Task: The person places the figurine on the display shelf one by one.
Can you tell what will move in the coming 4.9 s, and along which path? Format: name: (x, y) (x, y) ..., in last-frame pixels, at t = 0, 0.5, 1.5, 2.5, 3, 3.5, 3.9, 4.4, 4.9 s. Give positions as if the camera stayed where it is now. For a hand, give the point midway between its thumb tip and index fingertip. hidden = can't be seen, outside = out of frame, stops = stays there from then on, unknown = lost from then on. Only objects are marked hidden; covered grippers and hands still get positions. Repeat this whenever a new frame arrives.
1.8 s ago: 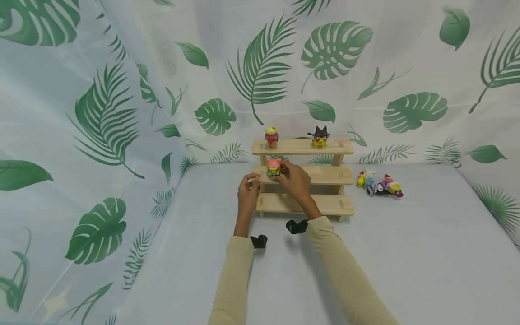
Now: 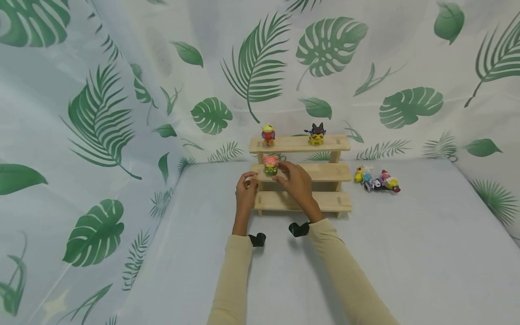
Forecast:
pink bear figurine: (390, 181) (390, 181) (390, 181) (390, 181) (391, 182) (391, 182) (390, 181) (396, 180) (402, 177)
right hand: (284, 171) (297, 172) (407, 198) (405, 185) (402, 183) (401, 182) (402, 182) (410, 185) (414, 183)

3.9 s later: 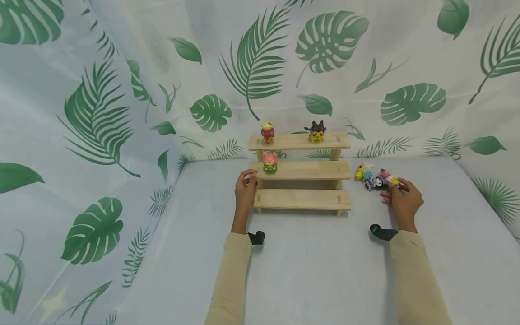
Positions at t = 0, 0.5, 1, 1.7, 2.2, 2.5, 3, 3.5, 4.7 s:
pink bear figurine: (391, 180) (397, 179) (403, 175) (404, 178) (405, 185) (403, 185) (402, 186) (398, 185) (366, 166)
right hand: (403, 180) (411, 183) (415, 181) (418, 180) (412, 182) (410, 184) (405, 184) (402, 181) (369, 168)

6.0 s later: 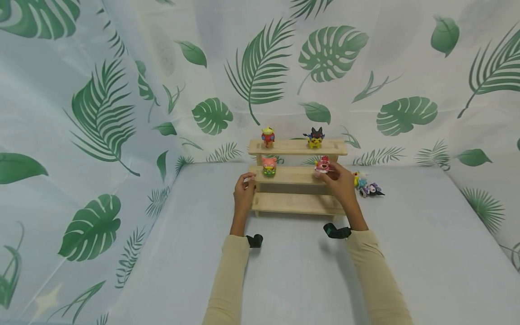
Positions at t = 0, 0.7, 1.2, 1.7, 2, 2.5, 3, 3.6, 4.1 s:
right hand: (328, 167) (325, 167) (325, 167) (325, 168) (325, 168) (324, 169) (323, 169) (338, 170) (382, 184)

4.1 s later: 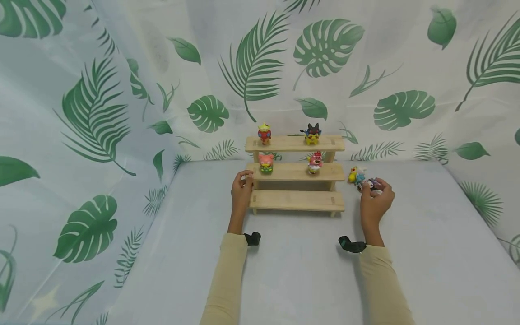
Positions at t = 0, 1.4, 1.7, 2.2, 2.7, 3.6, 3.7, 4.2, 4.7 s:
black and purple figurine: (371, 185) (370, 185) (370, 185) (369, 185) (378, 187) (366, 186) (364, 186) (352, 181) (318, 194)
right hand: (379, 180) (377, 184) (376, 184) (375, 185) (383, 186) (373, 184) (373, 182) (360, 181) (324, 194)

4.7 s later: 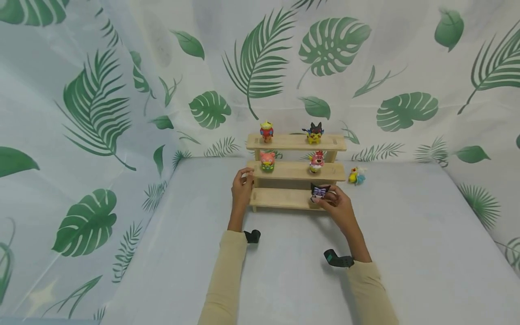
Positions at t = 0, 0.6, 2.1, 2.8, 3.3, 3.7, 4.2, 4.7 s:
black and purple figurine: (319, 193) (295, 194) (269, 190) stops
right hand: (325, 193) (301, 195) (277, 191) stops

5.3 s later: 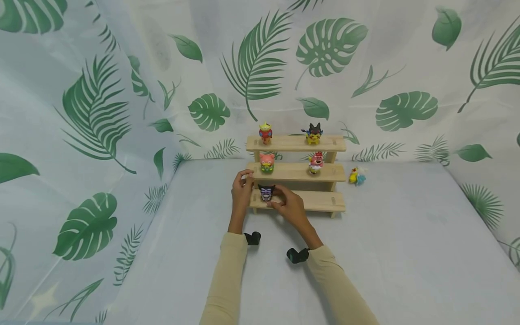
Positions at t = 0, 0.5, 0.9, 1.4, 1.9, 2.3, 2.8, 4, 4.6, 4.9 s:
right hand: (279, 195) (301, 193) (352, 192) (372, 192) (369, 182) (367, 178) (369, 176) (369, 176) (374, 177) (373, 178)

